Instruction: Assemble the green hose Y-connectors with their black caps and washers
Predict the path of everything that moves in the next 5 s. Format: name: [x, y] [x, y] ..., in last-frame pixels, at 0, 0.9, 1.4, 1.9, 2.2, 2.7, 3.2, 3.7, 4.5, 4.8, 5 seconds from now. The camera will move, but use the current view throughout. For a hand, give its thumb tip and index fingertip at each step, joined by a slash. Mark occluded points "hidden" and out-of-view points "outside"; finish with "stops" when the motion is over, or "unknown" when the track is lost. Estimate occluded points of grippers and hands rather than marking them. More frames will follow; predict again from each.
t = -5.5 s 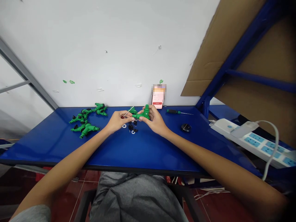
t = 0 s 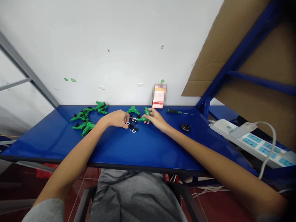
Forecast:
thin dark-handled screwdriver: [129, 118] [129, 115] [130, 113] [131, 115] [132, 116] [131, 114] [136, 121] [131, 115] [131, 112] [131, 120] [131, 123]
white washer: [127, 123] [126, 120] [131, 114] [133, 117] stops
small black cap: [131, 127] [131, 127] [131, 127] [131, 127] [131, 127] [131, 127] [129, 122] [127, 116] hidden hidden hidden
small black cap: [136, 129] [136, 129] [136, 129] [136, 129] [136, 129] [136, 129] [136, 129] [136, 129] [135, 114] hidden hidden
left hand: [126, 127]/[126, 124] [125, 124]/[126, 121] [130, 116]/[135, 114] [134, 119]/[132, 119] [134, 120]/[133, 119] [135, 118]/[136, 116] [138, 134]/[137, 126] [136, 123]/[132, 121] [134, 116]/[131, 118] [129, 131]/[130, 128] [129, 131]/[131, 131]

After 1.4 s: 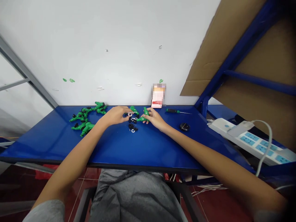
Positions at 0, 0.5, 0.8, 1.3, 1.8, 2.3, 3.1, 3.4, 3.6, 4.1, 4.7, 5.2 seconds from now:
thin dark-handled screwdriver: [129, 113] [131, 115] [132, 116] [131, 114] [135, 121] [130, 115] [130, 112] [130, 120] [130, 123] [131, 119] [129, 114] [130, 115]
small black cap: [131, 126] [131, 126] [131, 126] [131, 126] [129, 121] [127, 116] hidden hidden hidden hidden hidden hidden
small black cap: [136, 129] [136, 129] [136, 129] [136, 129] [136, 129] [136, 129] [135, 114] hidden hidden hidden hidden hidden
left hand: [130, 116]/[134, 114] [133, 119]/[131, 119] [134, 120]/[132, 119] [134, 118]/[135, 116] [137, 133]/[136, 126] [135, 123]/[132, 121] [133, 116]/[131, 118] [128, 131]/[130, 128] [129, 131]/[131, 131] [128, 126]/[128, 126] [127, 121]/[126, 120] [127, 121]/[127, 121]

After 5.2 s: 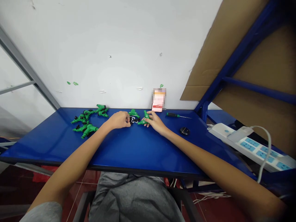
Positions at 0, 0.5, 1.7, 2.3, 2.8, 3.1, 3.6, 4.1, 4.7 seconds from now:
thin dark-handled screwdriver: [131, 118] [127, 116] [129, 121] [129, 120] [127, 118] [127, 118] [125, 117] stops
left hand: [128, 124]/[127, 124] [127, 118]/[126, 120] [127, 126]/[128, 125] [126, 125]/[127, 125] [125, 124]/[128, 122] [127, 123]/[127, 122] [124, 124]/[123, 122] [125, 122]/[124, 118] [123, 119]/[123, 121]

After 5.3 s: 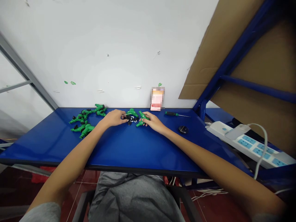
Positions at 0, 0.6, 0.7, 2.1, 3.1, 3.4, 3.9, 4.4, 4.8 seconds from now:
green hose Y-connector: [142, 119] [143, 120] [143, 120] [141, 114] [139, 116] [141, 113] [141, 113] [144, 118] [141, 117]
thin dark-handled screwdriver: [125, 115] [124, 113] [124, 111] [133, 115] [134, 117] [133, 116] [131, 116] [119, 104] [99, 104]
left hand: [127, 120]/[124, 119] [125, 118]/[124, 113] [126, 116]/[125, 112] [140, 120]/[137, 120] [141, 120]/[137, 121] [139, 119]/[140, 114] [138, 117]/[138, 113] [121, 105]/[121, 108] [99, 109]/[100, 108]
right hand: [142, 120]/[140, 116] [142, 120]/[139, 114] [143, 121]/[139, 113] [142, 117]/[143, 113] [141, 115]/[149, 121] [144, 109]/[145, 124] [144, 111]/[142, 116] [145, 116]/[149, 120] [142, 115]/[146, 116]

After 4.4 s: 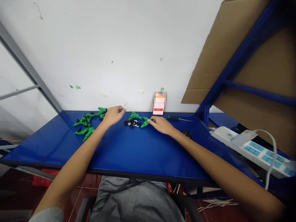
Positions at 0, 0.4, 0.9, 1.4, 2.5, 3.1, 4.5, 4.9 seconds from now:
green hose Y-connector: [102, 113] [105, 114] [105, 114] [121, 104] [149, 118] [150, 116] [151, 118] [151, 119]
thin dark-handled screwdriver: [122, 108] [102, 108] [105, 104] [108, 99] [139, 118] [142, 118] [140, 118] [139, 119]
left hand: [124, 109]/[123, 112] [102, 112]/[103, 112] [102, 120]/[103, 116] [118, 108]/[118, 102] [139, 119]/[138, 124] [138, 120]/[140, 119] [137, 124]/[136, 118] [138, 122]/[137, 123]
right hand: [147, 120]/[151, 123] [144, 119]/[148, 120] [145, 123]/[147, 119] [145, 117]/[147, 114] [145, 119]/[145, 116] [149, 117]/[147, 114] [147, 118]/[147, 117] [146, 119]/[146, 119]

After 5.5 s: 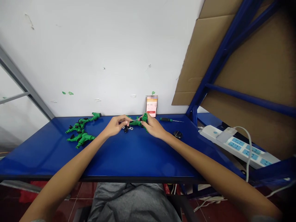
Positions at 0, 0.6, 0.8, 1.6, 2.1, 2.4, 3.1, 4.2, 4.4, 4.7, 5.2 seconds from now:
left hand: [130, 121]/[131, 122] [130, 121]/[130, 118] [130, 118]/[130, 120] [130, 118]/[127, 123] [129, 121]/[125, 123] [130, 121]/[127, 125] [129, 123]/[127, 123] [128, 120]/[125, 127] [129, 125]/[126, 124] [127, 119]/[126, 126] [130, 124]/[127, 128]

